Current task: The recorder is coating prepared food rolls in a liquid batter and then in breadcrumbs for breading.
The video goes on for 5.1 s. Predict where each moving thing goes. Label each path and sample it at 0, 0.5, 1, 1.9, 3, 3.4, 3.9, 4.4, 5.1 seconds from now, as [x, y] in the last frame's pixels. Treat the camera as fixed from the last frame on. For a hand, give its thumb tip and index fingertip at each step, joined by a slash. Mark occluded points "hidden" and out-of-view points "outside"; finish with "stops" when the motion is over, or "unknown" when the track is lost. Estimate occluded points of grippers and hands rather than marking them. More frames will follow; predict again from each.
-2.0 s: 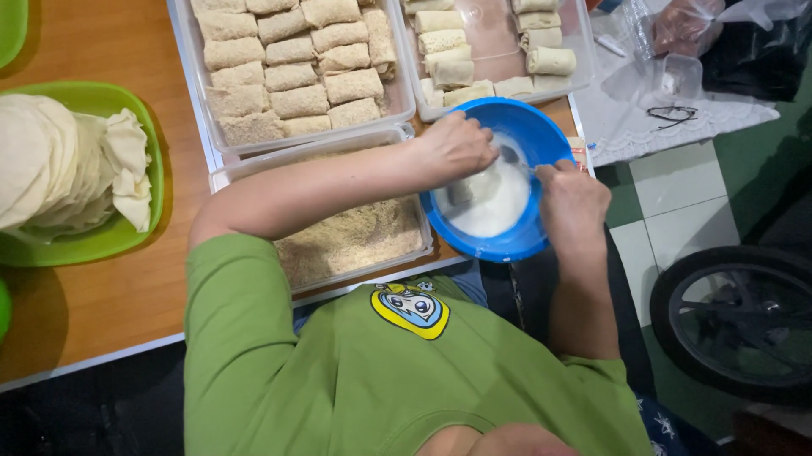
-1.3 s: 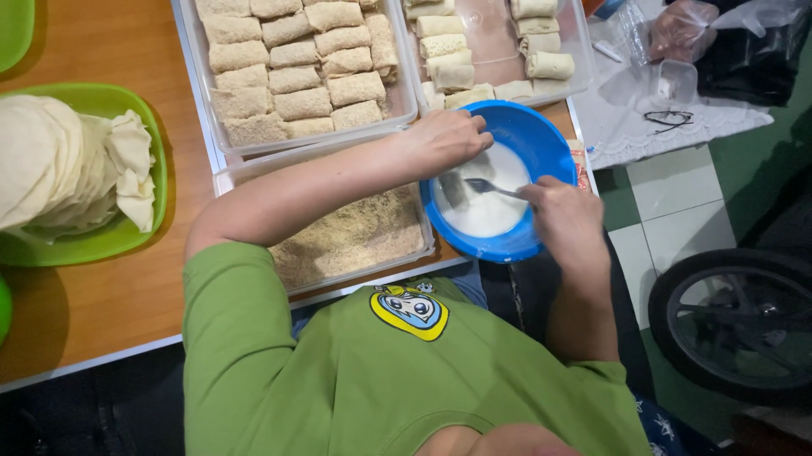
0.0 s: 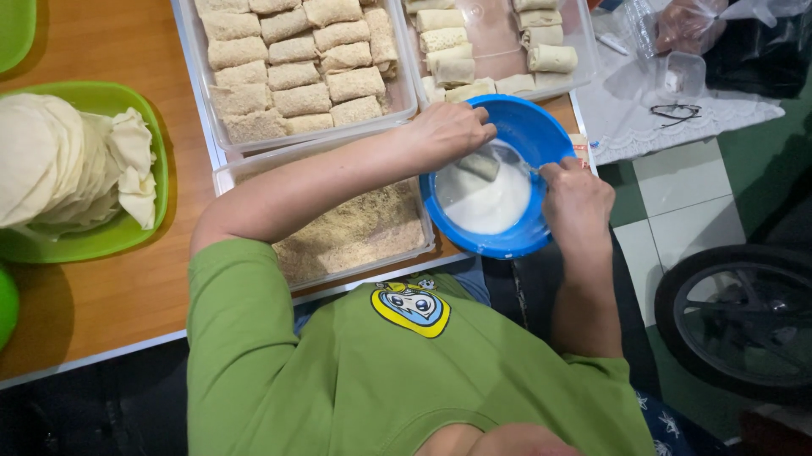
metal fork: [525, 167] [507, 182] [489, 195] [533, 163] [507, 189] [525, 164] [524, 177] [501, 177] [508, 205]
pale spring roll: [478, 166] [464, 176] [448, 187] [477, 166] [469, 169] [472, 167] [464, 179] [464, 180] [461, 207]
right hand: [556, 183]/[544, 173] [535, 194]/[529, 187] [525, 214]/[516, 203] [564, 182]/[557, 175] [535, 204]/[528, 197] [560, 189]/[553, 176] [551, 189]/[543, 182] [527, 189]/[519, 184] [536, 210]/[532, 207]

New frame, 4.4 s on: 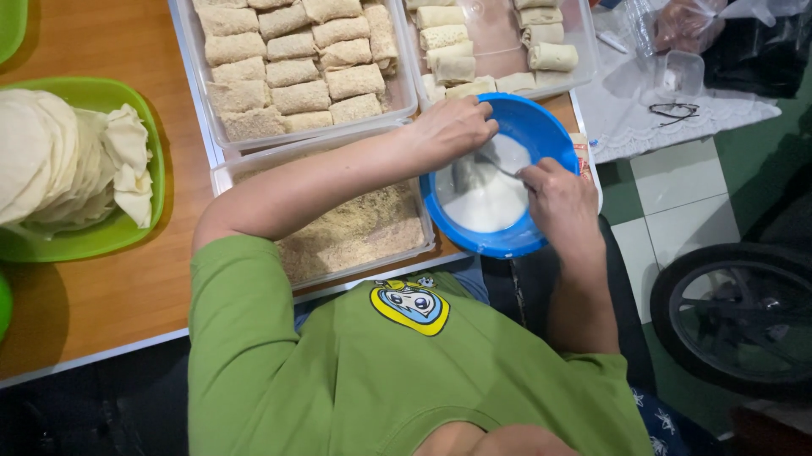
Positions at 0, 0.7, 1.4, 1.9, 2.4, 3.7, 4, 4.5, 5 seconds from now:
metal fork: [502, 170] [508, 198] [476, 198] [529, 160] [527, 164] [492, 202] [523, 185] [503, 203] [493, 210]
pale spring roll: [464, 174] [462, 201] [457, 171] [477, 154] [478, 154] [451, 197] [469, 198] [459, 203] [454, 205]
left hand: [478, 134]/[481, 129] [472, 143]/[477, 141] [476, 129]/[478, 124] [473, 126]/[474, 122] [473, 127]/[474, 123] [450, 179]/[449, 176] [454, 180]/[453, 178] [458, 170]/[458, 168] [449, 212]/[453, 198]
right hand: [528, 182]/[520, 177] [537, 203]/[533, 201] [515, 216]/[507, 211] [559, 181]/[555, 178] [550, 173]/[551, 170] [525, 211]/[520, 209] [557, 201]/[555, 198] [526, 204]/[529, 203] [522, 213]/[519, 210]

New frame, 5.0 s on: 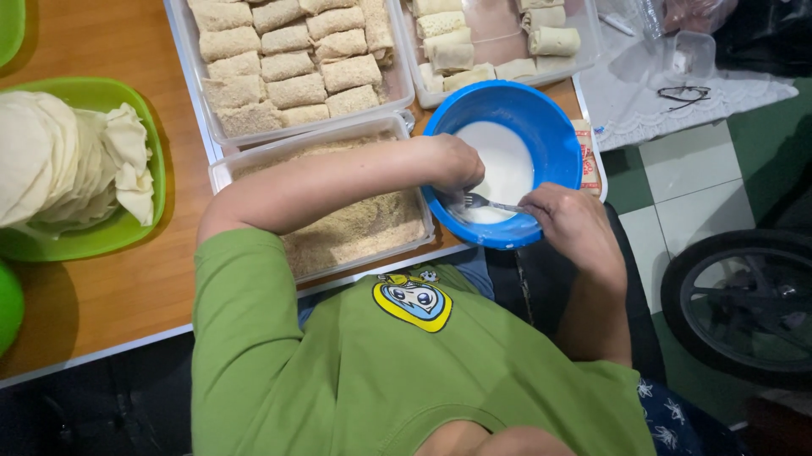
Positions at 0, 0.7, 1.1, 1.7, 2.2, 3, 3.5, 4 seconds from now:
metal fork: [496, 205] [508, 212] [516, 186] [514, 164] [513, 172] [511, 173] [492, 194] [440, 252]
pale spring roll: [457, 200] [469, 210] [467, 194] [478, 176] [488, 160] [483, 169] [445, 147] [330, 167]
left hand: [452, 208]/[456, 194] [455, 215]/[457, 200] [468, 204]/[466, 185] [487, 160]/[471, 159] [484, 153]/[480, 144] [477, 168]/[479, 153] [429, 150]/[430, 131] [330, 173]/[310, 171]
right hand: [524, 208]/[522, 206] [538, 212]/[533, 207] [533, 197]/[540, 190] [523, 172]/[528, 169] [521, 181]/[527, 175] [521, 182]/[526, 174] [529, 174]/[530, 157] [356, 218]/[343, 214]

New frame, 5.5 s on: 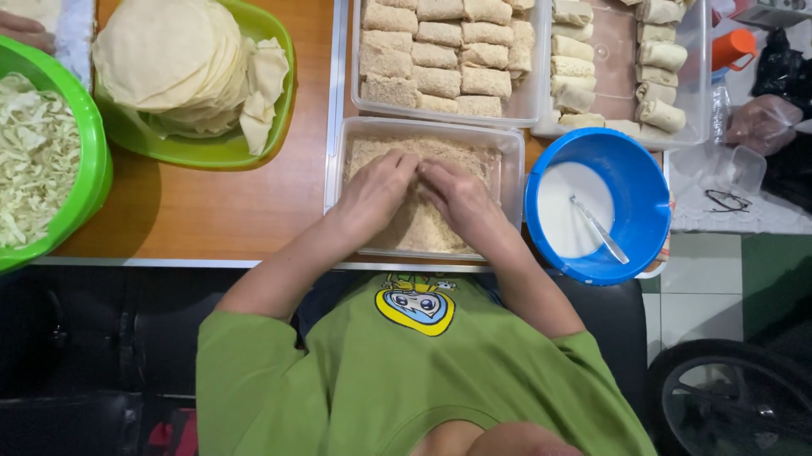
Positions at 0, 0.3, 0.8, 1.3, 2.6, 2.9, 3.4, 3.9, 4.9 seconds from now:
left hand: [406, 184]/[409, 167] [399, 200]/[411, 157] [382, 233]/[380, 192] [393, 197]/[401, 179] [379, 219]/[378, 201] [395, 194]/[407, 164] [395, 212]/[399, 164] [369, 159]/[377, 126] [396, 204]/[399, 163]
right hand: [422, 190]/[420, 170] [428, 211]/[420, 174] [418, 250]/[419, 217] [408, 202]/[404, 183] [393, 237]/[397, 214] [410, 203]/[408, 172] [406, 222]/[411, 170] [430, 172]/[445, 144] [407, 215]/[413, 168]

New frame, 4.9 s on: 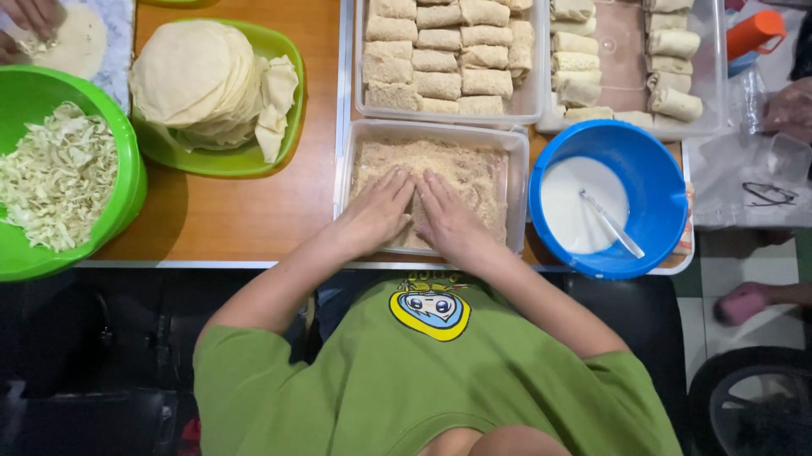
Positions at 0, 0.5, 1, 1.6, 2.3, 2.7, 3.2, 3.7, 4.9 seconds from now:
pale spring roll: hidden hidden hidden hidden hidden hidden hidden [413, 147] [415, 187]
left hand: [408, 217]/[410, 177] [413, 222]/[408, 180] [391, 240]/[375, 204] [405, 227]/[398, 209] [397, 219]/[405, 178] [409, 216]/[410, 175] [389, 167]/[395, 139] [401, 150]/[410, 134] [407, 205]/[404, 187]
right hand: [419, 228]/[423, 182] [413, 230]/[420, 183] [433, 246]/[443, 229] [414, 240]/[409, 222] [414, 231]/[417, 184] [417, 224]/[421, 178] [424, 171]/[435, 164] [409, 155]/[416, 136] [430, 214]/[426, 181]

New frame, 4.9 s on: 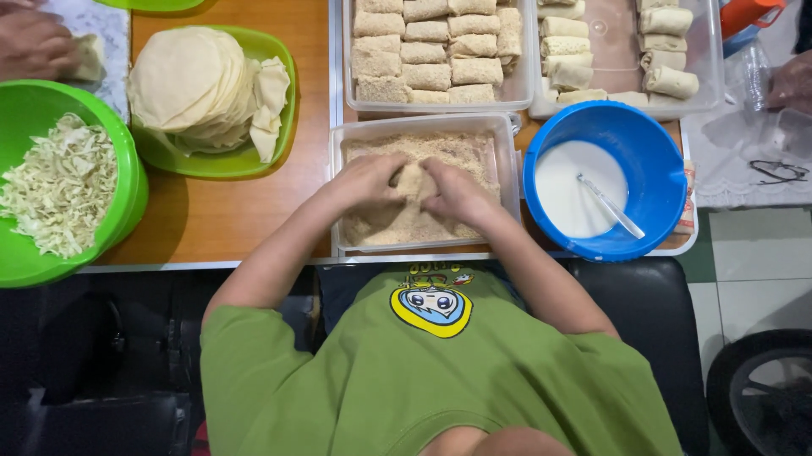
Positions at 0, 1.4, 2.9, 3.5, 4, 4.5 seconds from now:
left hand: [403, 200]/[399, 182] [412, 202]/[412, 152] [414, 221]/[406, 167] [403, 244]/[381, 183] [394, 210]/[394, 209] [410, 217]/[410, 168]
right hand: [426, 207]/[421, 175] [424, 210]/[430, 159] [418, 221]/[420, 170] [437, 237]/[449, 226] [409, 219]/[404, 201] [422, 220]/[422, 171]

